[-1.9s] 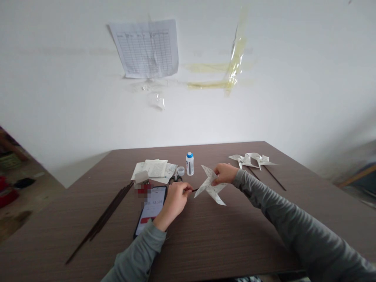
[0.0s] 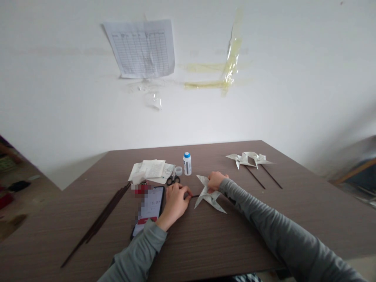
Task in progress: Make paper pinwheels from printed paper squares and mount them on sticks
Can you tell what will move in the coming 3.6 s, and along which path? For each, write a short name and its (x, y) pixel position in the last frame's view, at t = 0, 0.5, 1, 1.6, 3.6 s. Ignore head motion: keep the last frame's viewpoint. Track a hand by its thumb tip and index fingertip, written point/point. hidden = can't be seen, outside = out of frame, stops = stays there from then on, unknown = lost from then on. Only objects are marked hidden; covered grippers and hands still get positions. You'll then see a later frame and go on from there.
white paper pinwheel on a stick: (207, 194) (207, 194) (207, 194) (205, 193) (207, 173)

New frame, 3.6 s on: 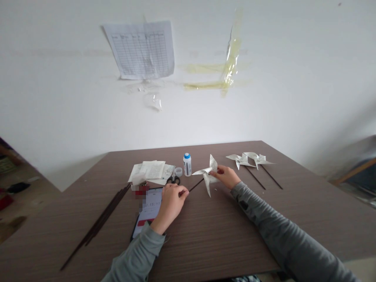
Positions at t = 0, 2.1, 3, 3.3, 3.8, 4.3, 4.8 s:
white paper pinwheel on a stick: (207, 174) hidden (207, 173) (211, 169) (221, 164) (231, 162) (238, 161)
left hand: (185, 192)/(187, 196) (194, 200)/(197, 194) stops

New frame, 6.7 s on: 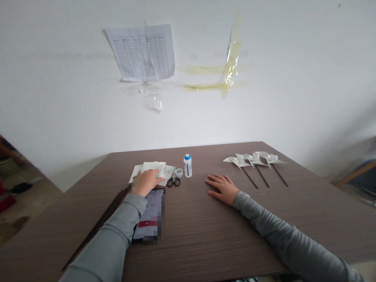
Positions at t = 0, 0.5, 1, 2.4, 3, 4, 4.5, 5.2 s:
printed paper square: (154, 168) (154, 168) (155, 170) (176, 185) (184, 194) (195, 196) stops
left hand: (160, 177)/(159, 174) (157, 174)/(160, 179) (157, 173)/(161, 176) (182, 194)/(187, 199) (187, 205)/(192, 198) (196, 208)/(189, 190) (190, 201)/(186, 191) (189, 202)/(190, 189)

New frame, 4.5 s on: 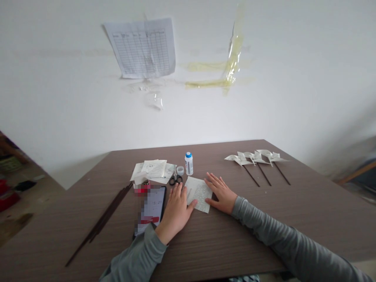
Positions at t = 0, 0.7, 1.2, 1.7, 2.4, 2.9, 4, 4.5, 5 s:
left hand: (192, 199)/(188, 189) (191, 200)/(192, 187) (192, 200)/(187, 185) (192, 200)/(194, 188) (193, 208)/(194, 193) (188, 196)/(190, 201) (189, 193)/(194, 193) (188, 193)/(193, 190) (188, 192)/(193, 190)
right hand: (204, 200)/(200, 181) (203, 197)/(197, 183) (203, 196)/(205, 178) (205, 199)/(196, 188) (214, 204)/(200, 193) (204, 191)/(208, 197) (211, 188)/(204, 189) stops

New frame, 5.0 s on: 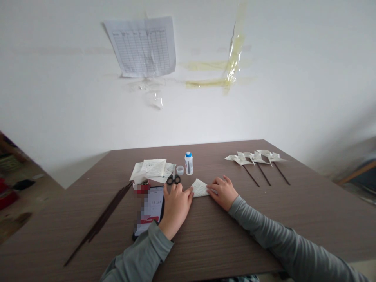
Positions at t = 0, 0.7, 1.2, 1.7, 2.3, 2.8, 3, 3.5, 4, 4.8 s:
left hand: (187, 192)/(193, 190) (189, 191)/(192, 193) (193, 194)/(192, 192) (193, 195)/(192, 191) (194, 195)/(192, 190) (193, 196)/(191, 191) (194, 195)/(192, 191) (193, 196)/(192, 190) (189, 195)/(191, 190) (173, 197)/(180, 186)
right hand: (209, 189)/(205, 190) (208, 190)/(204, 190) (205, 193)/(205, 191) (204, 194)/(207, 186) (216, 195)/(215, 181) (225, 195)/(218, 181) (223, 189)/(213, 179) (203, 195)/(200, 188) stops

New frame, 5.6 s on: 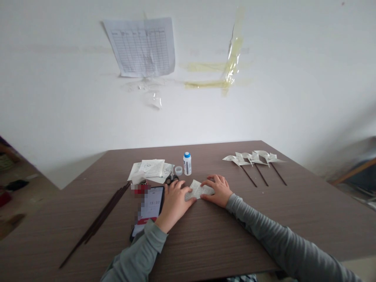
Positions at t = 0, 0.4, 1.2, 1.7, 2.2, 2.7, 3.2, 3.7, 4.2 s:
left hand: (191, 198)/(192, 192) (194, 197)/(193, 193) (186, 200)/(191, 192) (181, 201)/(188, 192) (174, 202)/(183, 192) (185, 197)/(191, 188) (193, 195)/(195, 190) (192, 196)/(196, 188) (184, 197)/(191, 189)
right hand: (200, 197)/(199, 187) (199, 197)/(199, 188) (213, 196)/(208, 188) (218, 195)/(210, 189) (222, 194)/(211, 189) (208, 192)/(203, 186) (200, 197)/(198, 190) (201, 197)/(197, 187) (212, 195)/(205, 184)

